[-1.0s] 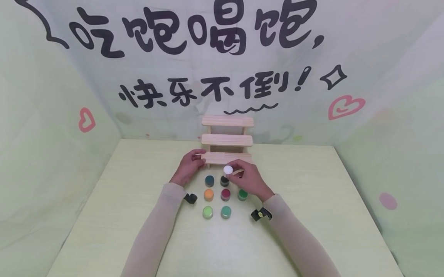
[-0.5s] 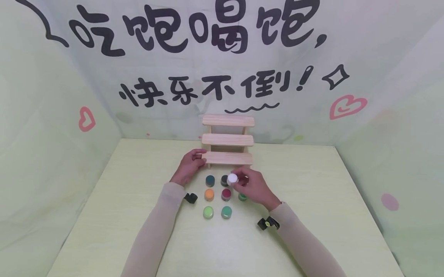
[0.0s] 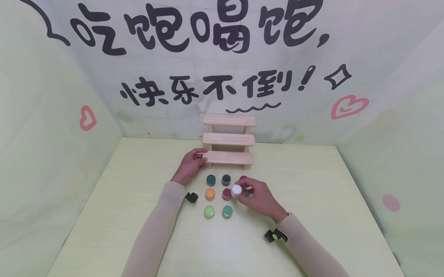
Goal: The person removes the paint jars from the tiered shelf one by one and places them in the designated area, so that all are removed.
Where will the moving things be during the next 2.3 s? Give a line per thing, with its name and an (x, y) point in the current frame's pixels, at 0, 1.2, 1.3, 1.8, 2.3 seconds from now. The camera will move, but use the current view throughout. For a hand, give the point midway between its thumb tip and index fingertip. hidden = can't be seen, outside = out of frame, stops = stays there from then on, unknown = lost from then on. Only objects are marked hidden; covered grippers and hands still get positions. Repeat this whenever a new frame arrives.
white-lidded paint jar: (237, 190) (242, 207) (243, 208) (246, 210) (246, 210)
right hand: (236, 193) (242, 210) (243, 211) (246, 214) (247, 213)

